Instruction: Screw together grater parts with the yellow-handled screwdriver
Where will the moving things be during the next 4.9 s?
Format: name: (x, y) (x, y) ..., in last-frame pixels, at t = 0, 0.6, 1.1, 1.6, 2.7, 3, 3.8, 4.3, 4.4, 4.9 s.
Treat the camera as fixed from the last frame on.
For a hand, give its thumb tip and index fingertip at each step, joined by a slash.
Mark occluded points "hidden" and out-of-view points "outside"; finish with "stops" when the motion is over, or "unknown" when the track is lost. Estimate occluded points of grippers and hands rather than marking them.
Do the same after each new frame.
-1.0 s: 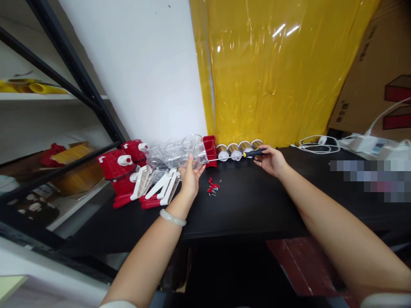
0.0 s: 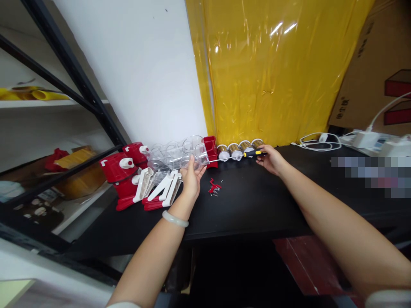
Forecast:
right hand: (259, 151)/(261, 148) (260, 147)/(261, 148) (262, 149)/(263, 146) (259, 150)/(261, 147) (260, 148)/(260, 148) (257, 148)/(261, 151) (266, 140)/(260, 149) (261, 150)/(262, 146) (262, 144)/(259, 148) (267, 141)/(260, 147)

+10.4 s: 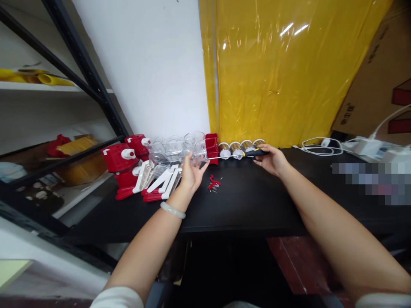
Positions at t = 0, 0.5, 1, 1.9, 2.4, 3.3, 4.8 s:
right hand: (261, 148)/(261, 146) (261, 149)/(261, 147) (262, 151)/(260, 147) (254, 148)/(258, 157) (252, 149)/(257, 159) (255, 151)/(253, 154) (257, 153)/(258, 149)

